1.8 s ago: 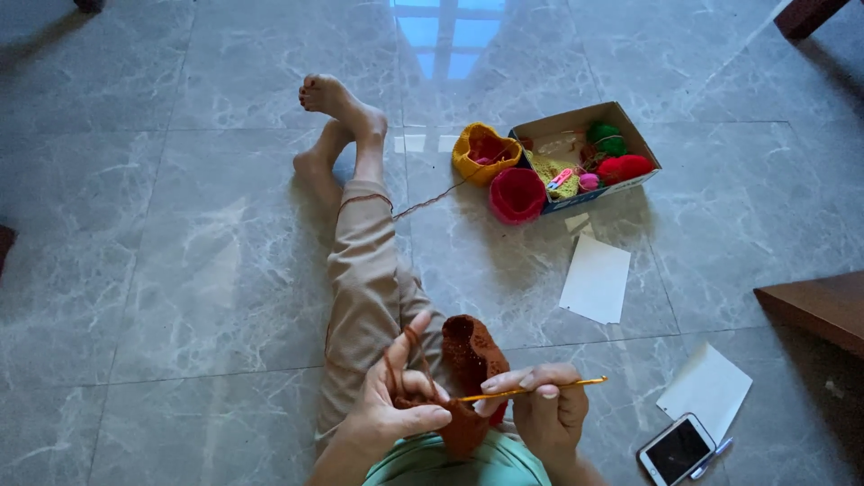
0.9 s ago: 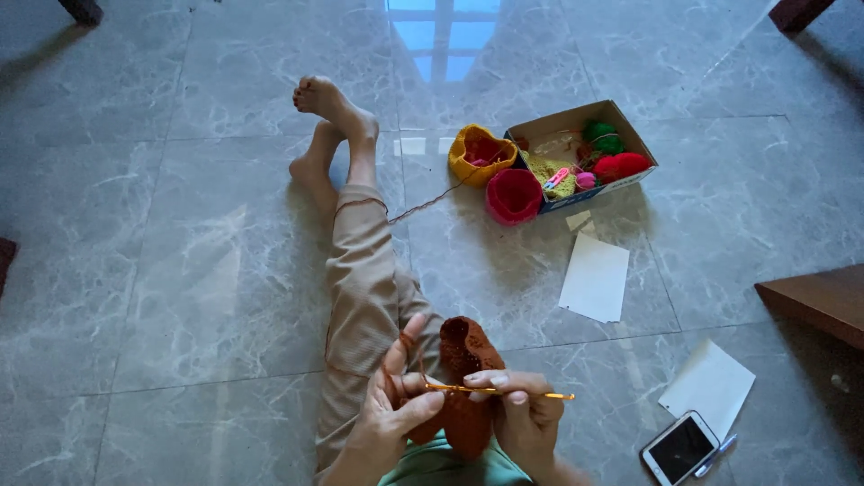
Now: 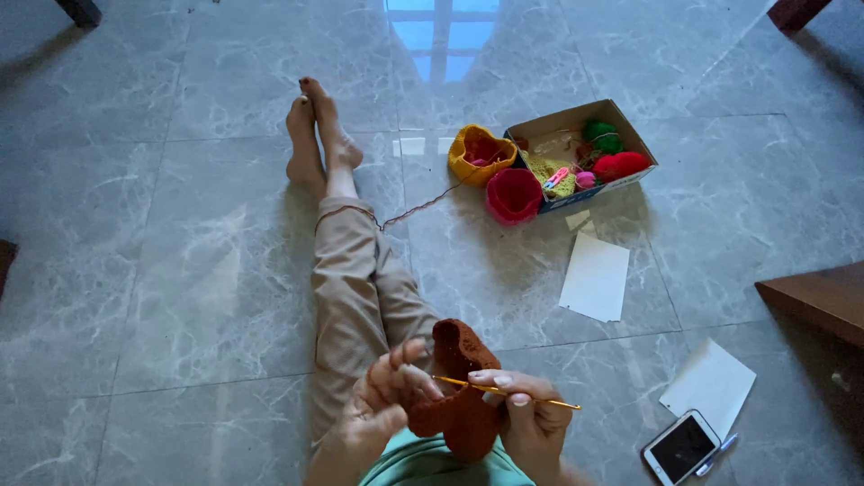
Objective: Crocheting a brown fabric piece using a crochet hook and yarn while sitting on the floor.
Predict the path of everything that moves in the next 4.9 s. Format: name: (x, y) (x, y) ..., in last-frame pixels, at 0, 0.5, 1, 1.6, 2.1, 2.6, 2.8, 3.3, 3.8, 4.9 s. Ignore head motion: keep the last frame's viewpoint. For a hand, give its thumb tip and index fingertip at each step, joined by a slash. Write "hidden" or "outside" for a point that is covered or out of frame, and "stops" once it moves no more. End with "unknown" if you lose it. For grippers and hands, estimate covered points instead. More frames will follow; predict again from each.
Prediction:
orange crochet hook: (508, 393) (481, 402) (520, 415) (522, 398) (527, 403) (523, 407) (491, 391) (508, 379) (516, 382) (501, 376)
left hand: (403, 409)/(415, 354) (442, 390)/(419, 325) (443, 381)/(435, 336) (446, 386)/(447, 351) (445, 388)/(452, 370) (449, 392)/(453, 366) (453, 400)/(425, 328) (451, 408)/(405, 324) (446, 417)/(426, 332) (407, 369)/(362, 322)
right hand: (515, 396)/(504, 388) (475, 414)/(476, 399) (528, 432)/(520, 410) (538, 413)/(524, 396) (544, 414)/(526, 399) (528, 418)/(517, 401) (503, 401)/(492, 387) (532, 368)/(510, 371) (542, 372)/(522, 373) (523, 360)/(505, 370)

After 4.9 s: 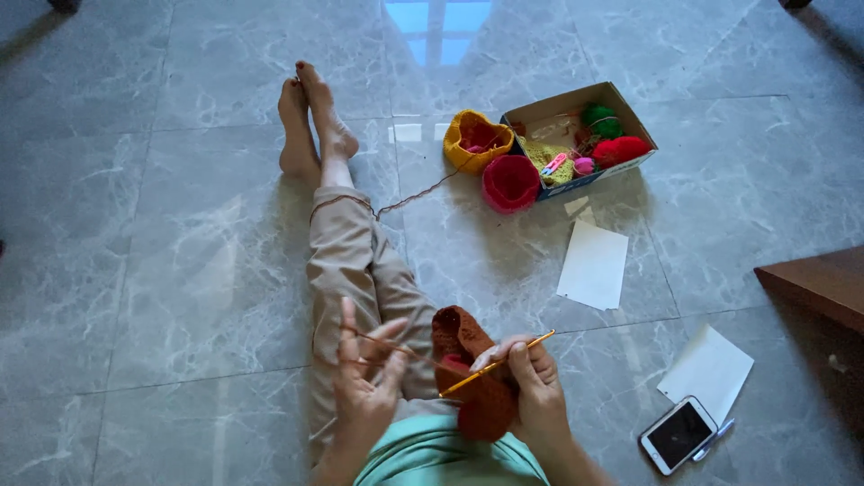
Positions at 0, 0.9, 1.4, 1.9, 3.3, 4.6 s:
orange crochet hook: (497, 363) (483, 369) (498, 356) (505, 384) (495, 410) (474, 385)
brown crocheted piece: (473, 375) (467, 378) (470, 372) (472, 374) (465, 367) (471, 355)
brown yarn strand: (312, 221) (314, 218) (308, 220) (317, 222) (269, 214) (273, 215)
left hand: (402, 358)/(355, 311) (413, 396)/(408, 319) (449, 388)/(399, 303) (453, 381)/(414, 309) (448, 385)/(426, 350) (454, 393)/(435, 323)
right hand: (519, 347)/(501, 357) (502, 351)/(484, 361) (520, 346)/(495, 345) (502, 385)/(495, 373) (475, 407)/(479, 397) (477, 411)/(478, 394)

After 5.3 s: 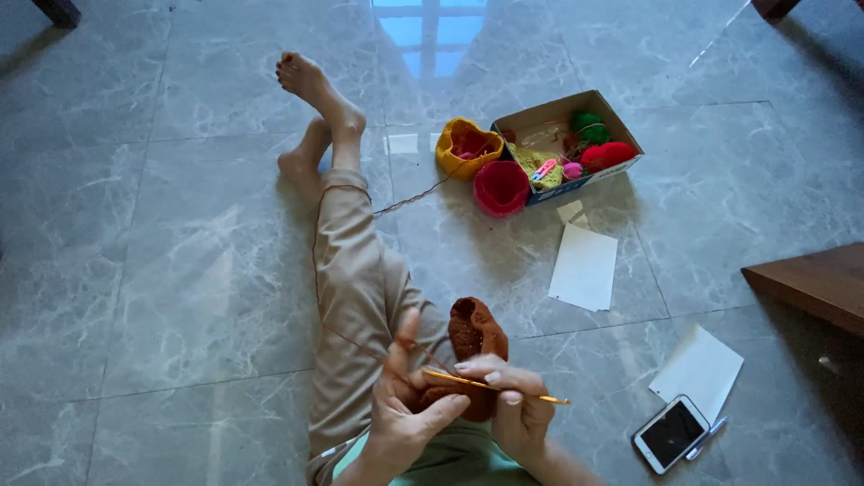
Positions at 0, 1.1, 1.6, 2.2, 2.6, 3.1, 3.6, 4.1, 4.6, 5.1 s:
orange crochet hook: (495, 386) (515, 369) (498, 376) (493, 375) (509, 372) (494, 376) (479, 373) (496, 372) (498, 416) (517, 394)
brown crocheted piece: (470, 359) (467, 380) (467, 369) (464, 377) (460, 380) (465, 370) (465, 377) (467, 373) (466, 366) (464, 364)
left hand: (458, 404)/(415, 320) (435, 416)/(435, 334) (452, 405)/(416, 317) (444, 412)/(416, 320) (433, 415)/(428, 328) (442, 406)/(412, 324) (427, 399)/(418, 337) (424, 397)/(411, 341) (431, 393)/(411, 347) (419, 389)/(416, 368)
right hand: (508, 399)/(496, 382) (540, 358)/(520, 366) (507, 376)/(490, 371) (515, 368)/(504, 362) (527, 364)/(517, 359) (502, 375)/(492, 370) (495, 368)/(480, 366) (522, 364)/(506, 363) (479, 411)/(483, 400) (530, 401)/(520, 390)

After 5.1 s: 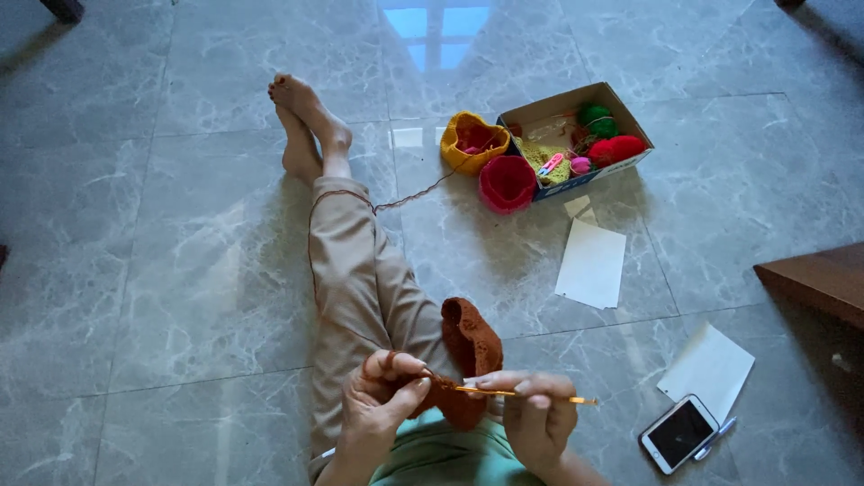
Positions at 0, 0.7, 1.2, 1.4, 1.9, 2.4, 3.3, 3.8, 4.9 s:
orange crochet hook: (521, 394) (485, 414) (506, 396) (522, 392) (487, 399) (490, 405) (500, 378) (505, 386) (522, 415)
left hand: (423, 387)/(419, 367) (459, 405)/(430, 335) (443, 402)/(439, 340) (432, 401)/(416, 385) (464, 407)/(405, 321) (442, 413)/(408, 316) (450, 402)/(422, 319) (429, 397)/(424, 333) (425, 396)/(419, 344)
right hand: (534, 402)/(524, 391) (465, 407)/(469, 396) (518, 407)/(509, 391) (545, 396)/(530, 385) (491, 408)/(485, 396) (501, 425)/(492, 405) (511, 385)/(499, 378) (531, 387)/(514, 384) (543, 437)/(529, 414)

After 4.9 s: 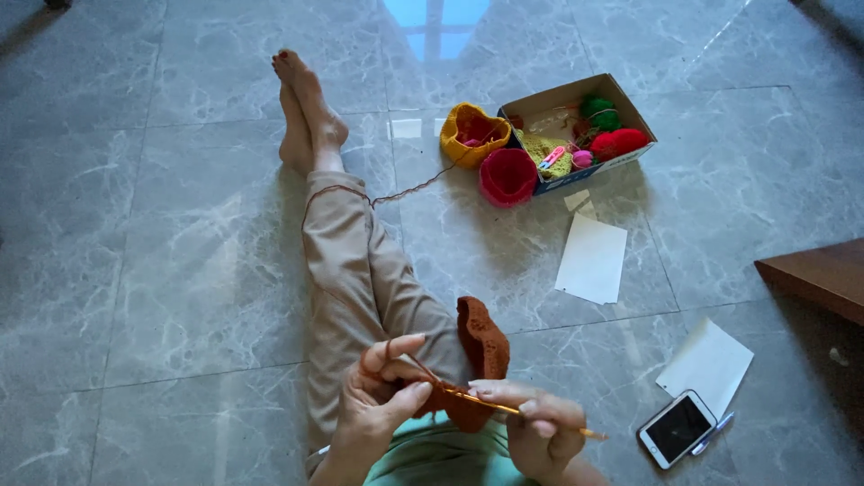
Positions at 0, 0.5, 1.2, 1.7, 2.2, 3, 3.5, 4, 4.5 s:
orange crochet hook: (522, 412) (481, 402) (525, 391) (480, 396) (500, 382) (506, 387) (500, 422) (518, 409) (486, 400)
brown yarn strand: (304, 216) (313, 215) (315, 217) (332, 214) (328, 214) (334, 211) (336, 213) (366, 226) (368, 230)
left hand: (425, 392)/(418, 339) (460, 404)/(431, 336) (439, 399)/(418, 323) (440, 408)/(417, 314) (430, 408)/(427, 333) (421, 389)/(414, 327) (431, 386)/(413, 371) (423, 389)/(416, 339) (453, 405)/(412, 318)
right hand: (543, 434)/(530, 411) (474, 411)/(472, 398) (549, 397)/(528, 388) (497, 417)/(483, 398) (526, 372)/(507, 372) (528, 389)/(510, 383) (489, 426)/(483, 418) (533, 431)/(526, 406) (480, 413)/(478, 397)

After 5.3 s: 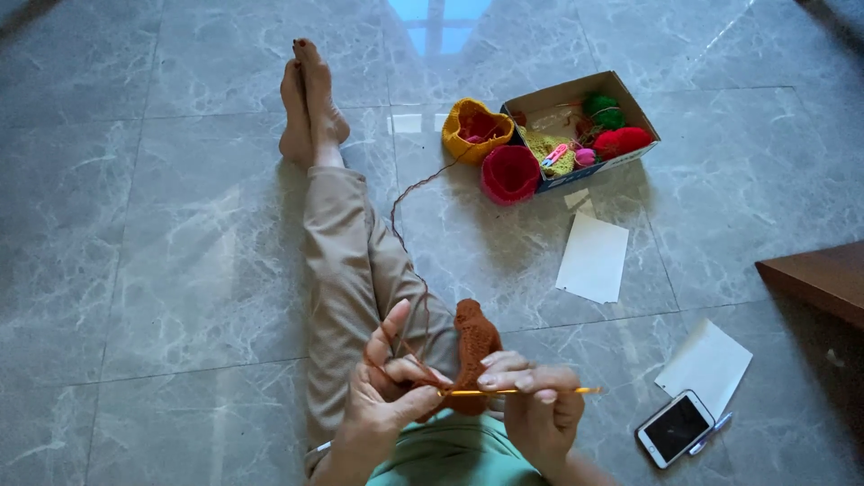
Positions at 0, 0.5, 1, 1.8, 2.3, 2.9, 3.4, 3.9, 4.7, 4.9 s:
orange crochet hook: (521, 392) (465, 394) (499, 379) (535, 427) (530, 422) stops
brown crocheted piece: (470, 362) (467, 363) (463, 372) (462, 384) stops
brown yarn strand: (398, 236) (399, 239) (402, 242) (455, 268) stops
left hand: (436, 395)/(404, 308) (441, 407)/(400, 310) (425, 407)/(421, 323) (293, 65)/(296, 54) (290, 81)/(298, 62) (303, 81)/(299, 67) (293, 75)/(300, 62) (318, 89)/(298, 72) (300, 72)/(292, 66) (308, 69)/(303, 71)
right hand: (546, 399)/(524, 389) (480, 427)/(471, 406) (523, 367)/(504, 370) (518, 466)/(510, 471) (514, 461)/(505, 473) (515, 462)/outside (515, 462)/(526, 479) (513, 455)/(517, 474) stops

